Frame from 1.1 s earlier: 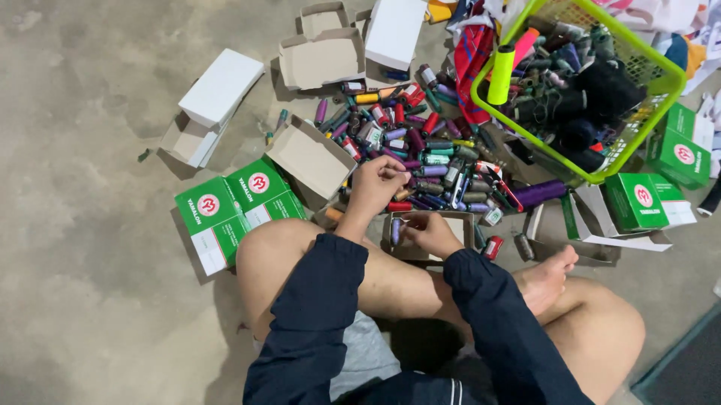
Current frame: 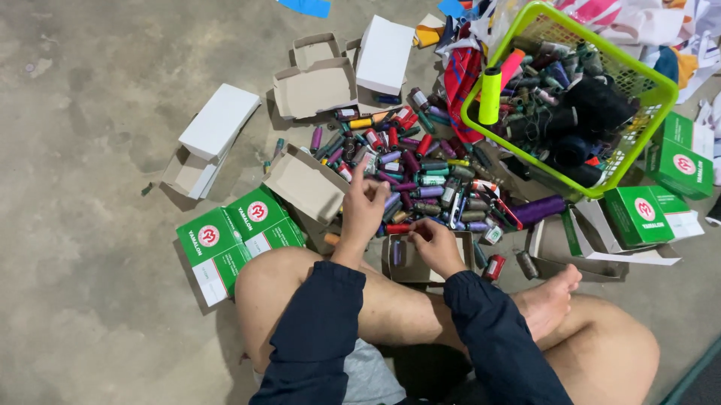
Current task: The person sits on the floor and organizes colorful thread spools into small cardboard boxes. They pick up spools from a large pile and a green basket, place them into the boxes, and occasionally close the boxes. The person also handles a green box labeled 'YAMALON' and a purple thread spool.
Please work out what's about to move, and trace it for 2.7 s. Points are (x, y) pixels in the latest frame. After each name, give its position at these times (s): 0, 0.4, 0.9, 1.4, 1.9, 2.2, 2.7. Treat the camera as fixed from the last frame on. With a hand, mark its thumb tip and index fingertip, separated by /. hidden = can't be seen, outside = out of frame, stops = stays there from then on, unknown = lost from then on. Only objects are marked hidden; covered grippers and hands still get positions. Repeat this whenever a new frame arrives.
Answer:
small open cardboard box: (427, 256) (427, 256) (427, 256) (432, 263) (435, 269) (430, 259) (435, 259)
left hand: (385, 188)/(372, 159) (389, 197)/(383, 173) (388, 225)/(387, 214) (391, 301)/(388, 295) (394, 309)/(390, 296) (402, 287)/(405, 276) (399, 284)/(398, 276)
right hand: (410, 235)/(408, 229) (426, 233)/(423, 225) (478, 258)/(475, 250) (453, 278)/(459, 266) (440, 294)/(442, 280) (445, 288)/(448, 274) (452, 269)/(459, 260)

